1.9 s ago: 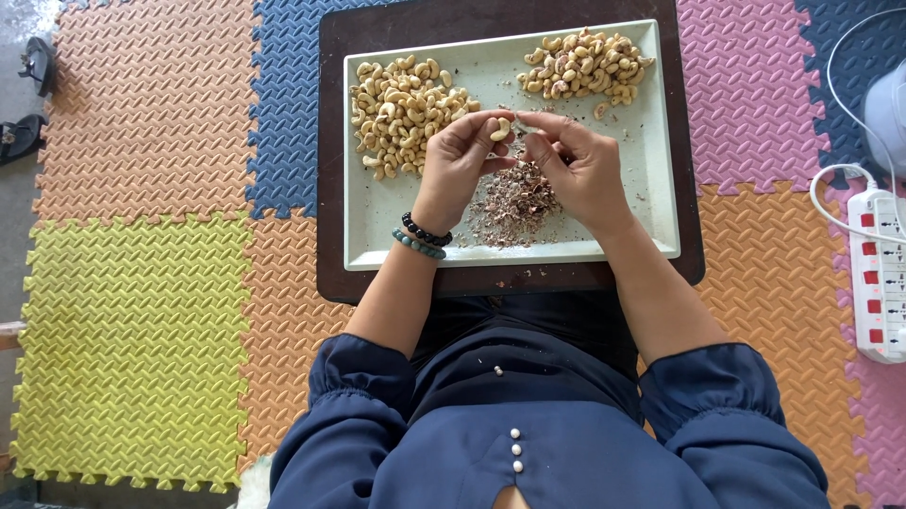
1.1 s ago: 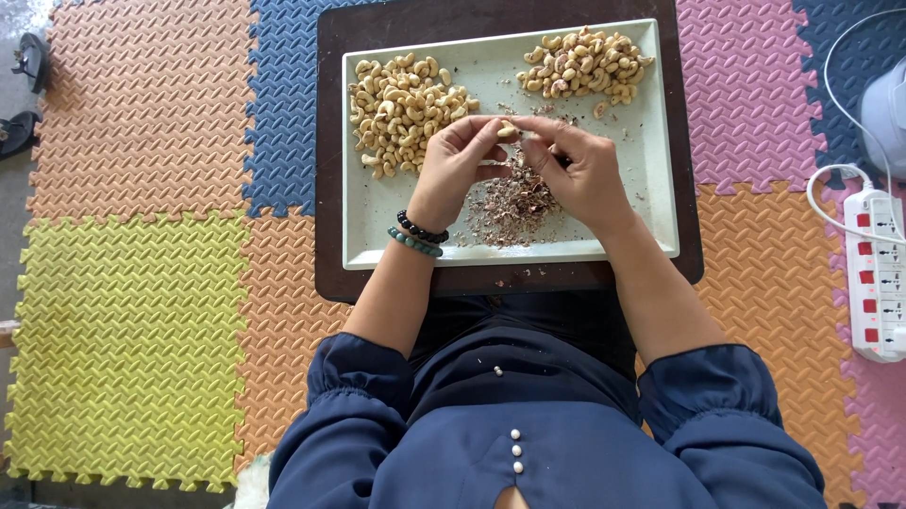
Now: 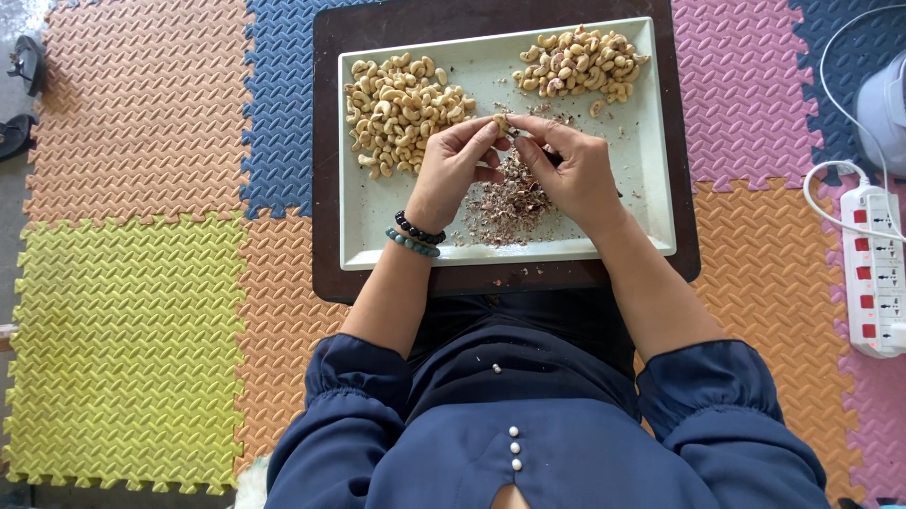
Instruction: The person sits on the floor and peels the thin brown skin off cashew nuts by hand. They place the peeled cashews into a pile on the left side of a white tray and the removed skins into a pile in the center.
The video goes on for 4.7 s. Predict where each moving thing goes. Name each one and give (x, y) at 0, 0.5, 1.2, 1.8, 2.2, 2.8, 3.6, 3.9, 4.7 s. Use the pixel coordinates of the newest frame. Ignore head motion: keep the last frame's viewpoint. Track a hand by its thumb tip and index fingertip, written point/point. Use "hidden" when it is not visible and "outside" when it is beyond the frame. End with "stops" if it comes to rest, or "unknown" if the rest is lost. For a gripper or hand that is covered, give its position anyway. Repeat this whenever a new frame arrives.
small black-handled knife: (552, 156) (551, 156) (553, 157) (549, 159) (553, 158) (550, 160) (552, 149) (551, 152) (566, 139)
right hand: (510, 135)/(506, 117) (518, 134)/(509, 125) (518, 134)/(509, 126) (515, 143)/(506, 128) (516, 139)/(510, 129) (512, 142)/(507, 126) (521, 136)/(514, 127) (515, 137)/(511, 119) (534, 119)/(525, 103)

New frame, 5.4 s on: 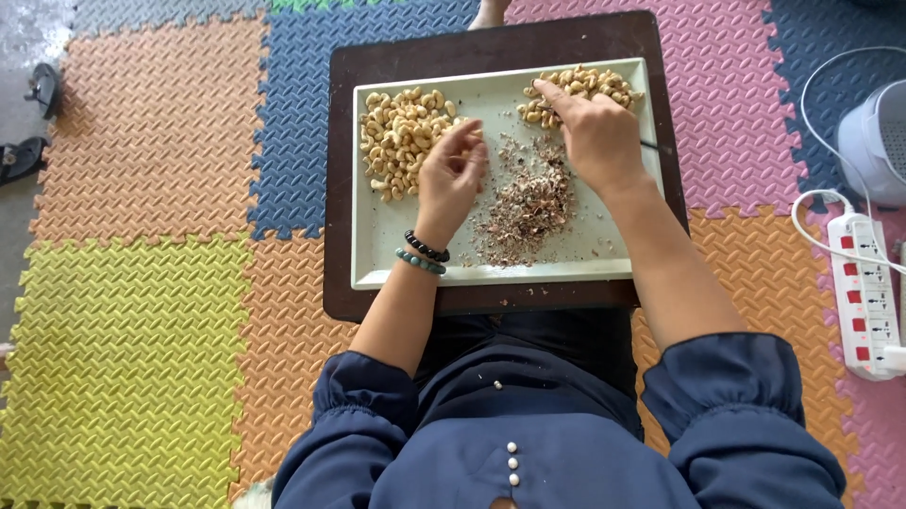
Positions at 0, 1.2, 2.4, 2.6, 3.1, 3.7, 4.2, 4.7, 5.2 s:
small black-handled knife: (640, 141) (554, 142) (558, 149) (549, 159) (543, 165) (543, 154) (544, 163) stops
left hand: (482, 153)/(481, 126) (504, 164)/(511, 143) (500, 150)/(493, 120) (499, 149)/(493, 118) (500, 151)/(494, 121) (506, 156)/(493, 125) (505, 151)/(493, 125) (512, 156)/(499, 130) (512, 156)/(497, 131)
right hand: (571, 116)/(536, 78) (510, 155)/(522, 107) (530, 130)/(527, 111) (512, 142)/(507, 133) (505, 154)/(505, 131) (511, 145)/(510, 118) (510, 147)/(501, 126) (509, 142)/(500, 133) (511, 140)/(503, 135)

